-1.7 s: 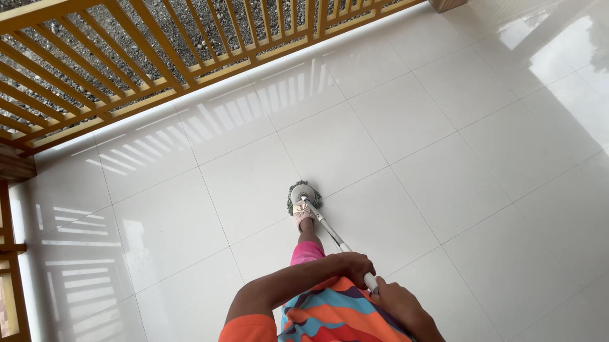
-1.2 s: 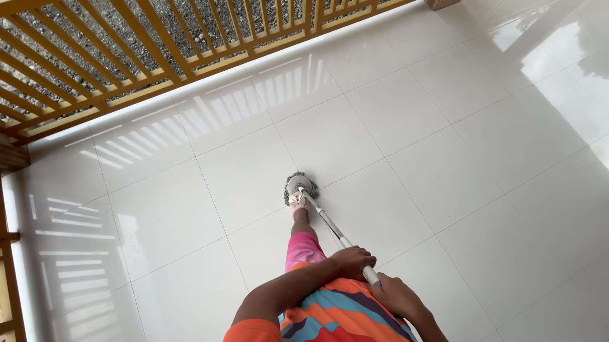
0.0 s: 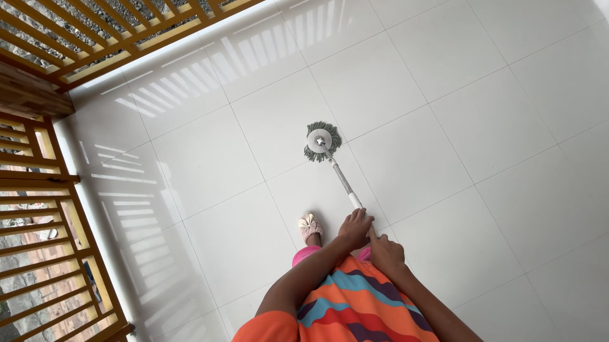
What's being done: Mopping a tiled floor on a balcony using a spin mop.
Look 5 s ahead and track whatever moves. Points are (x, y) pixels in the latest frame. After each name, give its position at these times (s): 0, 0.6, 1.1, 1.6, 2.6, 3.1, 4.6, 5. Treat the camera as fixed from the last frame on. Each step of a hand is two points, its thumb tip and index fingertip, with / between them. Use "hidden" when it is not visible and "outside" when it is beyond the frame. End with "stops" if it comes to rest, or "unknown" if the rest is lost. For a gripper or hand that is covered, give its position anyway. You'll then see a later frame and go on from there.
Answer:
spin mop with green strands and white-silver handle: (334, 162) (355, 183) (365, 173) (370, 176) (368, 179) (343, 148) (343, 157) (325, 157)
left hand: (371, 238)/(374, 219) (406, 247)/(411, 234) (420, 243)/(420, 245) (422, 261)/(419, 256) (427, 251)/(426, 246) (388, 217)/(385, 199) (400, 226)/(398, 205) (376, 213)/(380, 199)
right hand: (374, 250)/(371, 226) (419, 261)/(416, 244) (436, 252)/(435, 242) (438, 273)/(443, 269) (439, 271)/(432, 247) (400, 229)/(391, 206) (423, 241)/(406, 215) (406, 229)/(387, 205)

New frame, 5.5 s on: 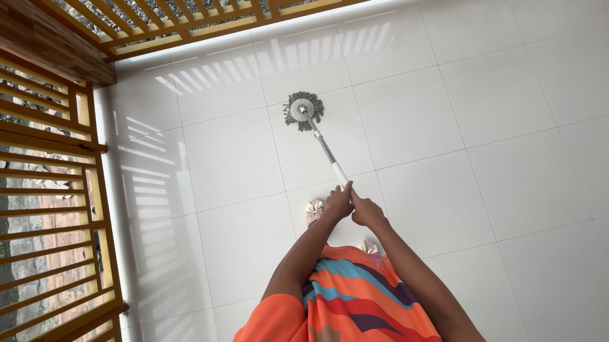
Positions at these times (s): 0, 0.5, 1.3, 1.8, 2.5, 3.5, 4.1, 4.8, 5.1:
spin mop with green strands and white-silver handle: (318, 135) (312, 159) (355, 196) (333, 124) (374, 126) (406, 180) (370, 141) (384, 181) (346, 141)
left hand: (354, 205)/(351, 181) (355, 232)/(356, 211) (395, 301)/(392, 259) (357, 210)/(359, 181) (428, 209)/(421, 181) (459, 262)/(456, 229) (410, 222)/(405, 197) (457, 255)/(450, 235) (400, 206)/(390, 182)
right hand: (356, 214)/(352, 190) (364, 249)/(356, 222) (404, 313)/(397, 276) (360, 216)/(359, 190) (434, 214)/(429, 189) (480, 274)/(462, 238) (420, 230)/(411, 203) (485, 267)/(458, 238) (407, 213)/(395, 192)

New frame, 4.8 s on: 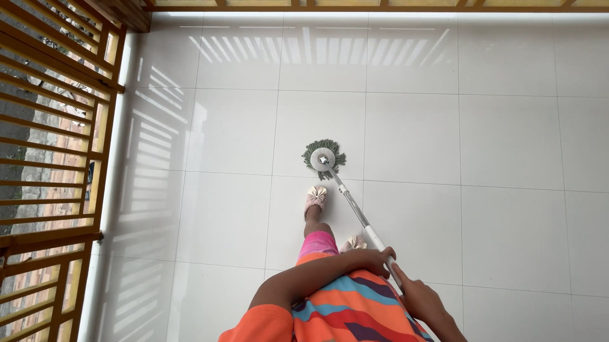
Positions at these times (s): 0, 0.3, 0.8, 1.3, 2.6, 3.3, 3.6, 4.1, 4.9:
spin mop with green strands and white-silver handle: (343, 189) (321, 141) (356, 176) (364, 157) (301, 185) (287, 217) (264, 171) (238, 182) (229, 123)
left hand: (388, 280)/(390, 259) (354, 218)/(353, 193) (388, 276)/(390, 244) (370, 246)/(383, 221) (323, 275)/(334, 246) (321, 311)/(332, 280) (298, 256)/(300, 228) (263, 273)/(282, 254) (236, 204)/(244, 179)
right hand: (405, 298)/(392, 264) (355, 226)/(352, 203) (394, 288)/(393, 255) (371, 260)/(376, 231) (329, 288)/(327, 251) (332, 321)/(328, 288) (286, 265)/(290, 237) (228, 285)/(245, 256) (240, 212)/(248, 187)

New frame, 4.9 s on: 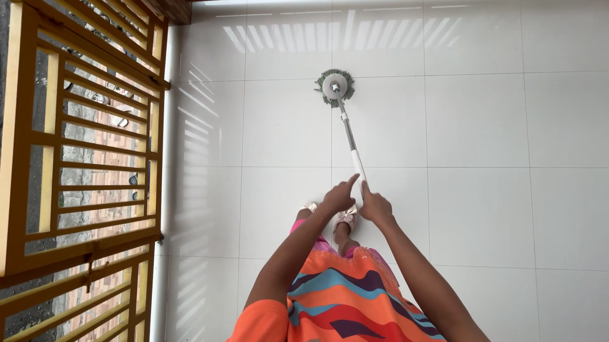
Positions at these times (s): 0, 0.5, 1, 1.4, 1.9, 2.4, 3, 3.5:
spin mop with green strands and white-silver handle: (344, 117) (349, 177) (339, 125) (321, 194) (314, 197) (311, 125) (310, 212) (294, 141)
left hand: (354, 202)/(359, 175) (363, 259)/(358, 256) (315, 215)/(333, 195) (316, 283)/(334, 268) (313, 284)/(338, 271) (314, 209)/(326, 184) (319, 304)/(342, 280) (307, 223)/(321, 200)
right hand: (363, 209)/(365, 184) (349, 295)/(364, 265) (317, 216)/(334, 194) (309, 312)/(322, 276) (315, 310)/(330, 278) (314, 213)/(323, 189) (331, 338)/(340, 302) (307, 234)/(313, 206)

